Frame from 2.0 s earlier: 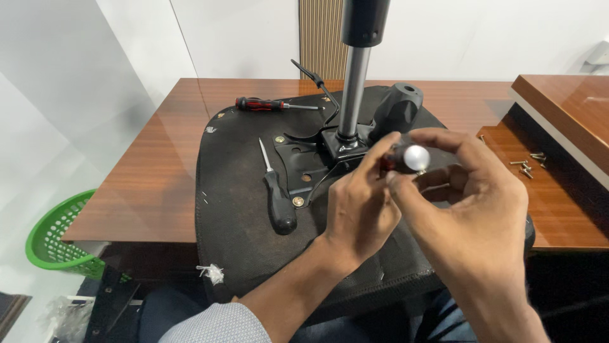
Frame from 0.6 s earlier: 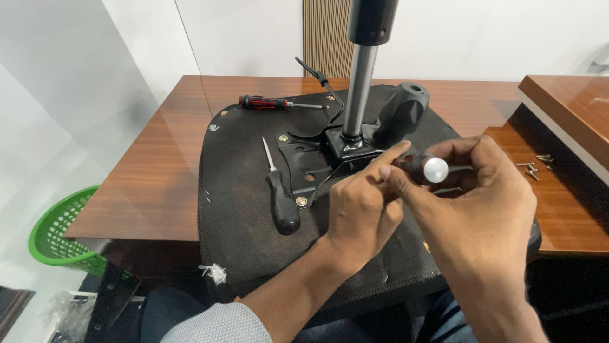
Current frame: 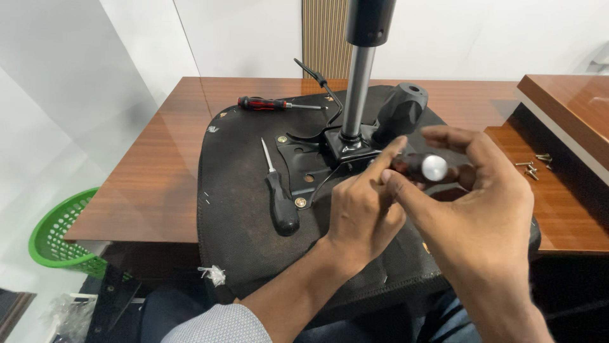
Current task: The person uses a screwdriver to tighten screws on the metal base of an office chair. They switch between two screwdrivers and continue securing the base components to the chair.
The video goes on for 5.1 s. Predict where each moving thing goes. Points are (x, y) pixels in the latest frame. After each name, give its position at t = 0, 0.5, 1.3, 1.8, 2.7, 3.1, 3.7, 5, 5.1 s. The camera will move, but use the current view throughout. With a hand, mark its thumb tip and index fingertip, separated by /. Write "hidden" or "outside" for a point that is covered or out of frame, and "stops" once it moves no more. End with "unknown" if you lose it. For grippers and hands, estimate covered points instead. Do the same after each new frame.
left hand: (398, 183)/(397, 178) (405, 186)/(400, 173) (396, 179)/(390, 190) (395, 182)/(393, 187) (399, 184)/(392, 195) (393, 183)/(391, 186) (395, 182)/(389, 193) (393, 181)/(390, 186) (392, 186)/(386, 196)
right hand: (397, 173)/(426, 145) (399, 177)/(424, 150) (402, 176)/(430, 169) (403, 176)/(433, 170) (401, 169)/(427, 159) (401, 177)/(415, 150) (400, 177)/(423, 165) (398, 181)/(429, 165) (399, 179)/(415, 158)

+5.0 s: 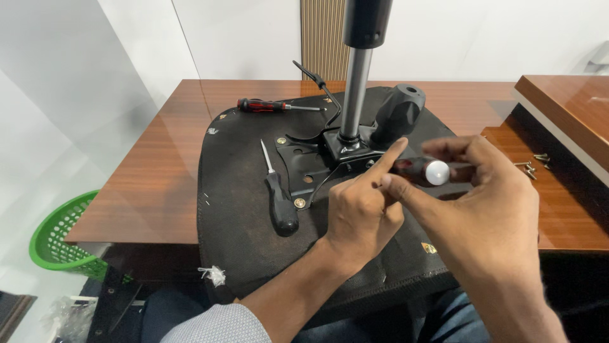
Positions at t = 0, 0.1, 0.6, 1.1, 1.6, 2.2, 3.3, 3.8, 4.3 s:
left hand: (392, 182)/(389, 186) (391, 186)/(385, 197) (393, 186)/(386, 198) (396, 187)/(390, 198) (396, 184)/(388, 198) (404, 182)/(390, 198) (405, 179)/(392, 195) (402, 182)/(390, 200) (396, 185)/(390, 197)
right hand: (397, 181)/(427, 165) (397, 179)/(413, 159) (403, 182)/(419, 166) (407, 183)/(425, 172) (412, 184)/(433, 177) (414, 185)/(436, 185) (413, 182)/(444, 178) (409, 184)/(444, 184) (410, 185)/(435, 174)

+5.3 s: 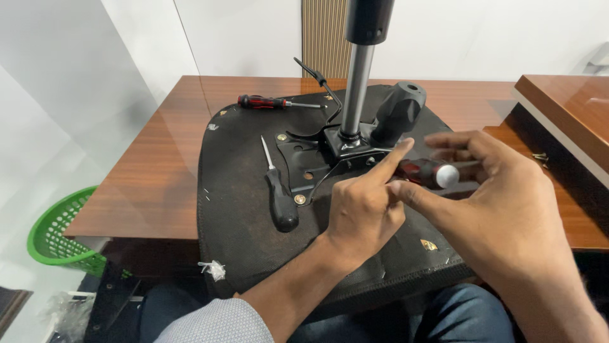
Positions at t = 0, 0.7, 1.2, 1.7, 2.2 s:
red and black screwdriver with silver end cap: (425, 172) (436, 165) (436, 166) (430, 166) (435, 165)
left hand: (397, 185)/(389, 196) (407, 170)/(409, 151) (408, 175)/(415, 147) (416, 173)/(421, 139) (422, 181)/(421, 147)
right hand: (403, 186)/(433, 163) (415, 182)/(439, 154) (423, 185)/(446, 168) (422, 184)/(440, 175) (424, 182)/(436, 165)

